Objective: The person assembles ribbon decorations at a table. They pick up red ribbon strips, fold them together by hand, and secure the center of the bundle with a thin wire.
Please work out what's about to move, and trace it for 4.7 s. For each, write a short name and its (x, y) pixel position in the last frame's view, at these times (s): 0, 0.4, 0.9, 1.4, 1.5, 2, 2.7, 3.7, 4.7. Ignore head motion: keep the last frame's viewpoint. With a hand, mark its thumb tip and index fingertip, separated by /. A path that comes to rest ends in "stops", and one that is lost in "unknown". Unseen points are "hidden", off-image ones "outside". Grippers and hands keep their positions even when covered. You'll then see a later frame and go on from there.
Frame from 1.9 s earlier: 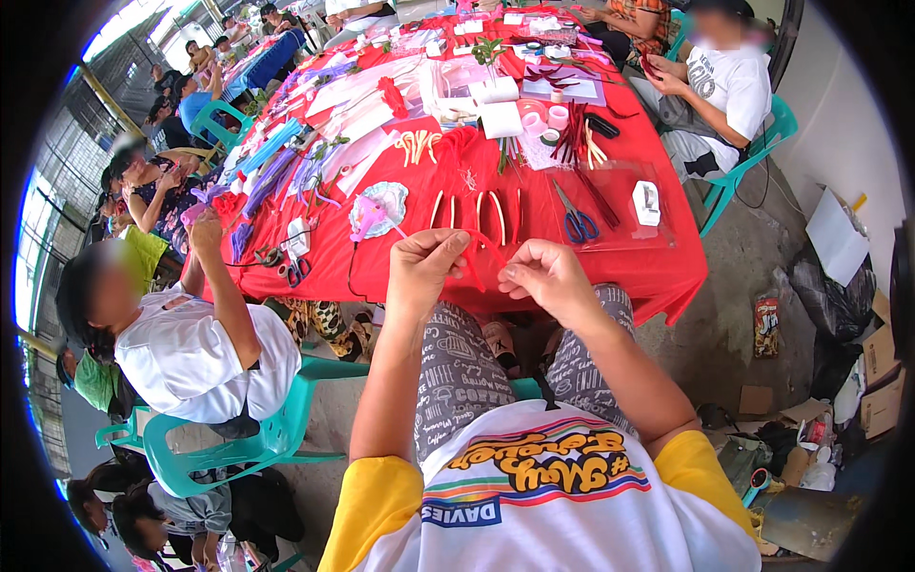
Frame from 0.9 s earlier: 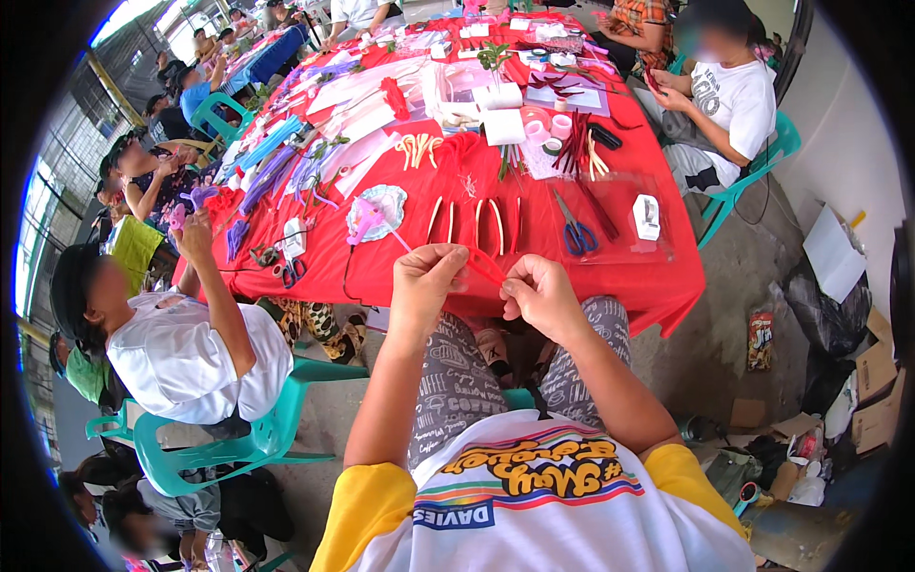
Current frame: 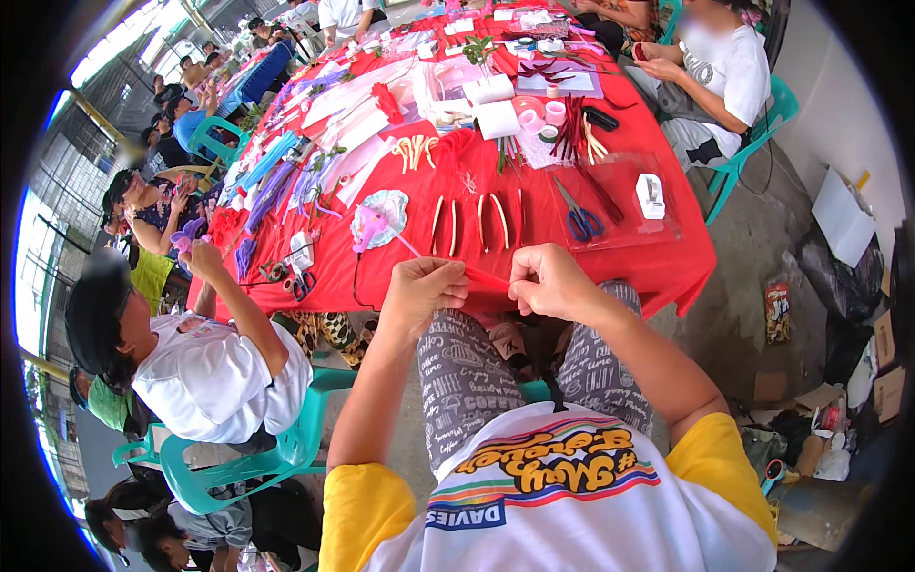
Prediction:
red pipe cleaner strip: (488, 280) (493, 286) (482, 275) (504, 248) (505, 245) (551, 236) stops
cream pipe cleaner strip: (436, 219) (436, 219) (436, 219) (436, 219) (436, 219) (445, 209) (425, 206) (454, 198) (483, 211)
left hand: (458, 263)/(462, 268) (466, 272)/(469, 276) (452, 257)/(455, 261) (431, 229)/(430, 230) (432, 229)/(431, 231) (435, 224)/(434, 229) (424, 203)/(422, 202) (445, 210)/(446, 203) (481, 218)/(485, 224)
right hand: (516, 288)/(521, 291) (520, 293)/(523, 296) (503, 286)/(507, 289) (513, 259)/(516, 261) (514, 257)/(517, 259) (557, 245)/(559, 254) (560, 230)/(565, 232) (471, 191)/(473, 198) (507, 174)/(512, 182)

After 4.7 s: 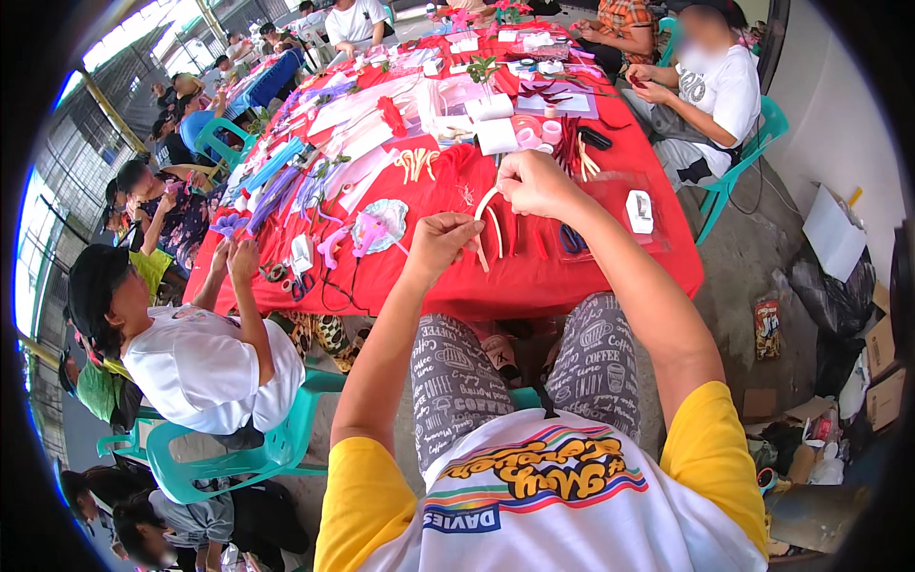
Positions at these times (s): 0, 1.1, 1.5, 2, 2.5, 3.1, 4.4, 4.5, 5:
cream pipe cleaner strip: (479, 216) (501, 237) (505, 240) (506, 253) (515, 307) (513, 290) (533, 230) stops
dark maroon pipe cleaner strip: (435, 225) (435, 225) (435, 225) (435, 225) (435, 225) (435, 225) (484, 244) (487, 243) (489, 225)
left hand: (477, 225)/(480, 231) (486, 212)/(489, 214) (482, 231)/(485, 236) (479, 253)/(483, 256) (491, 307)/(494, 310) (483, 282)/(483, 284) (480, 249)/(479, 255) (481, 250)/(483, 254) (472, 223)/(476, 226)
right hand: (503, 184)/(508, 191) (513, 250)/(517, 254) (533, 243)/(536, 243) (530, 243)/(533, 242) (535, 298)/(535, 296) (537, 287)/(539, 288) (510, 205)/(508, 206) (512, 205)/(511, 209) (522, 230)/(528, 235)

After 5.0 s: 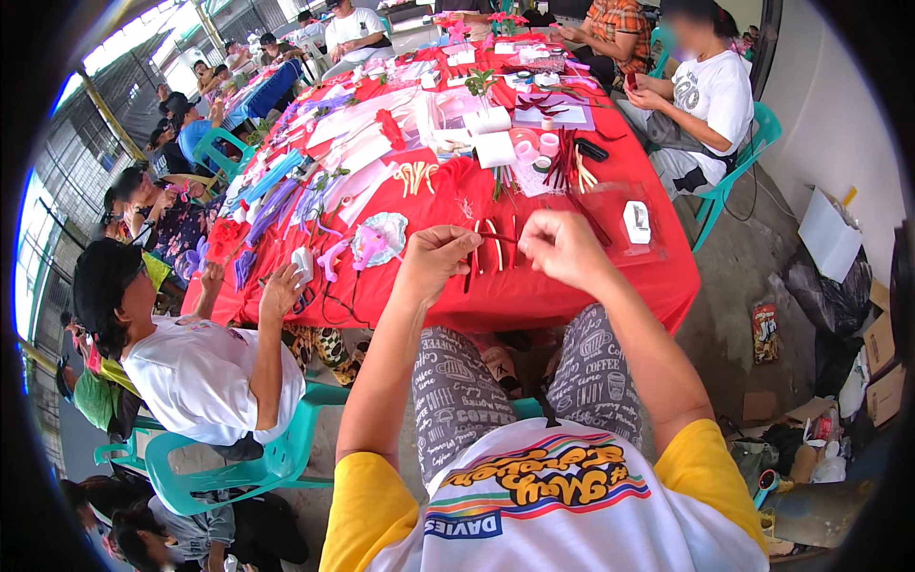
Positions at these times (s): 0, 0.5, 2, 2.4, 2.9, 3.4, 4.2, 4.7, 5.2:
dark maroon pipe cleaner strip: (490, 237) (496, 263) (498, 274) (503, 283) (510, 290) (502, 290) (518, 286) stops
left hand: (474, 236)/(477, 238) (487, 227)/(491, 231) (474, 269)/(477, 270) (480, 284)/(482, 285) (488, 289)/(491, 289) (482, 292)/(487, 288) (497, 275)/(500, 273) (497, 267)/(501, 267) (504, 271)/(504, 269)
right hand: (523, 243)/(529, 247) (503, 272)/(504, 276) (526, 273)/(529, 274) (531, 277)/(528, 279) (535, 285)/(532, 285) (528, 282)/(524, 283) (536, 290)/(539, 293) (530, 295)/(532, 296) (530, 296)/(531, 299)

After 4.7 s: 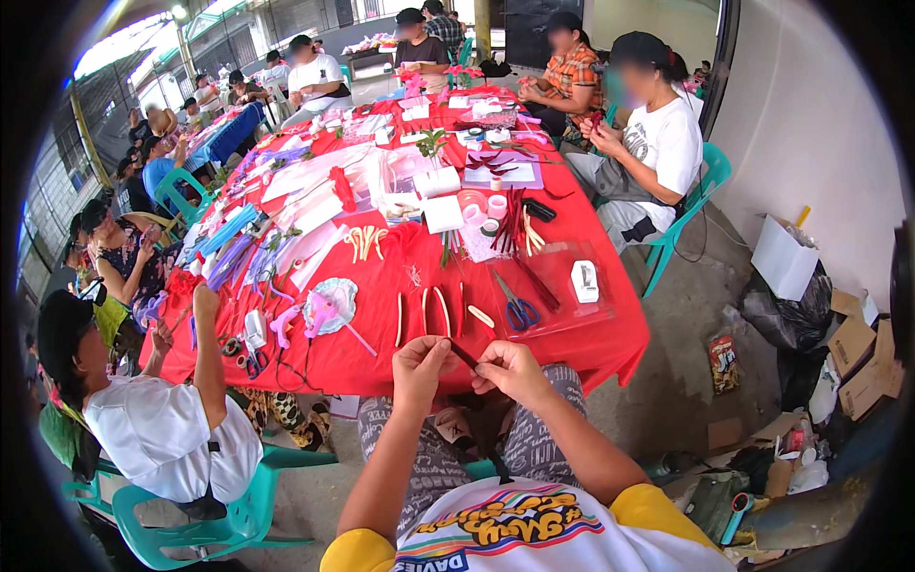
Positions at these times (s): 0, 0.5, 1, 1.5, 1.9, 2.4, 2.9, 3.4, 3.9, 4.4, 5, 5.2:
cream pipe cleaner strip: (482, 316) (482, 316) (482, 316) (482, 316) (482, 316) (480, 313) (479, 300) (464, 334) (461, 348) (471, 355) stops
dark maroon pipe cleaner strip: (465, 356) (466, 360) (477, 366) (483, 362) (481, 356) (464, 341) (457, 342) (464, 347) (457, 339) (468, 352) stops
left hand: (444, 342)/(448, 342) (451, 345)/(450, 344) (463, 346)/(463, 345) (469, 343)/(469, 341) (470, 339)/(468, 338) (456, 334)/(450, 331) (451, 332)/(447, 329) (463, 334)/(465, 330) (440, 333)/(444, 329) (446, 338)/(451, 334) stops
right hand: (477, 367)/(479, 368) (477, 368)/(478, 371) (483, 376)/(484, 378) (492, 373)/(492, 372) (490, 364)/(489, 367) (487, 323)/(493, 322) (485, 315)/(490, 315) (474, 346)/(474, 346) (471, 352)/(473, 352) (480, 358)/(483, 358) stops

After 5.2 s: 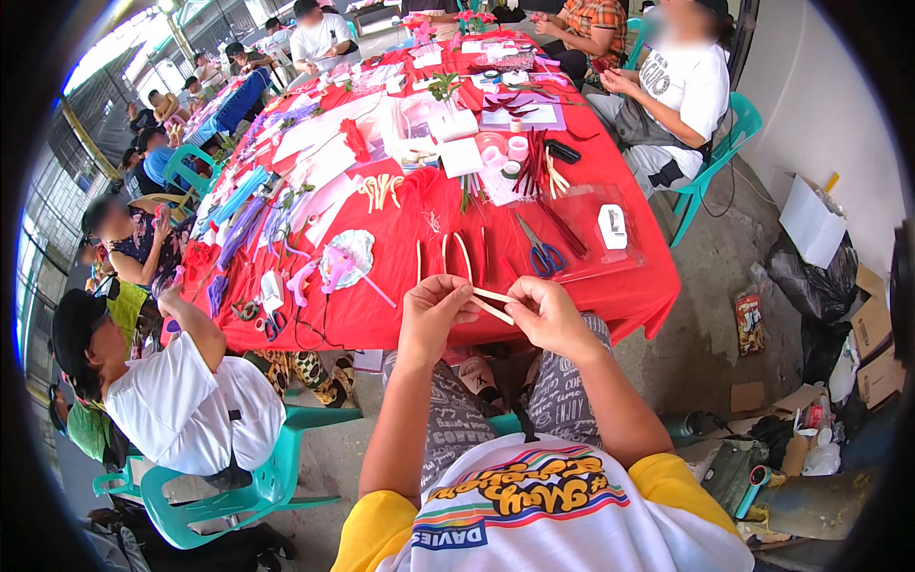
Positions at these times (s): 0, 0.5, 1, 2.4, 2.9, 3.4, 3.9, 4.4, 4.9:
red pipe cleaner strip: (510, 262) (510, 262) (510, 262) (510, 262) (510, 262) (510, 262) (510, 262) (510, 262) (496, 245)
cream pipe cleaner strip: (493, 303) (494, 307) (495, 305) (488, 291) (490, 293) (489, 293) (488, 318) (435, 246) (463, 282)
dark maroon pipe cleaner strip: (493, 303) (494, 308) (495, 307) (489, 294) (490, 296) (490, 295) (489, 321) (438, 251) (468, 290)
left hand: (465, 286)/(468, 285) (465, 291)/(468, 285) (469, 290)/(466, 284) (472, 288)/(476, 284) (471, 282)/(476, 287) (473, 288)/(473, 289) (466, 307)/(472, 312) (405, 246)/(411, 249) (447, 275)/(451, 279)
right hand: (507, 306)/(511, 308) (505, 302)/(504, 306) (503, 296)/(505, 298) (500, 297)/(502, 300) (504, 294)/(508, 301) (502, 294)/(509, 299) (498, 315)/(503, 315) (520, 272)/(525, 272) (503, 261)/(505, 261)

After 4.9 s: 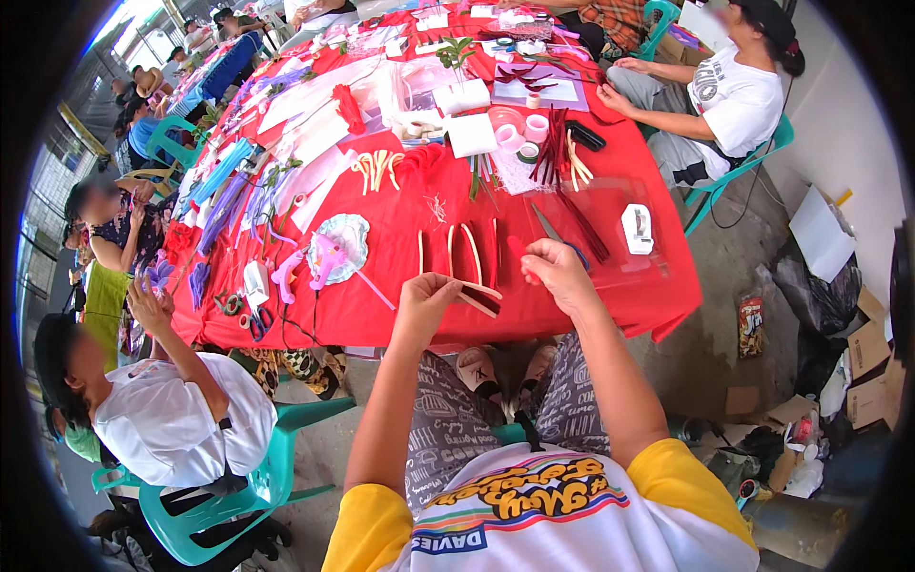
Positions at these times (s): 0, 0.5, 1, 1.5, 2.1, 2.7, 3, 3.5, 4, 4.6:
red pipe cleaner strip: (519, 253) (487, 339) (494, 370) (472, 363) (505, 390) (504, 382) (507, 392) (502, 400) (497, 396) (511, 387)
cream pipe cleaner strip: (479, 296) (492, 317) (501, 330) (531, 348) (513, 363) (507, 354) (511, 367) (507, 379) (506, 375) (515, 379)
dark maroon pipe cleaner strip: (480, 297) (490, 314) (502, 335) (531, 350) (513, 366) (513, 369) (514, 370) (511, 383) (511, 379) (520, 382)
left hand: (458, 280)/(460, 284) (482, 309)/(489, 305) (483, 336)/(484, 336) (440, 324)/(441, 324) (490, 351)/(492, 351) (493, 350)/(498, 347) (487, 345)/(491, 344) (494, 360)/(497, 357) (494, 350)/(500, 347) (503, 358)/(507, 351)
right hand: (521, 264)/(523, 263) (495, 333)/(500, 335) (508, 348)/(512, 350) (530, 359)/(529, 363) (527, 381)/(524, 384) (518, 374)/(515, 376) (535, 362)/(533, 359) (510, 363)/(513, 360) (508, 364)/(509, 360) (513, 361)/(518, 362)

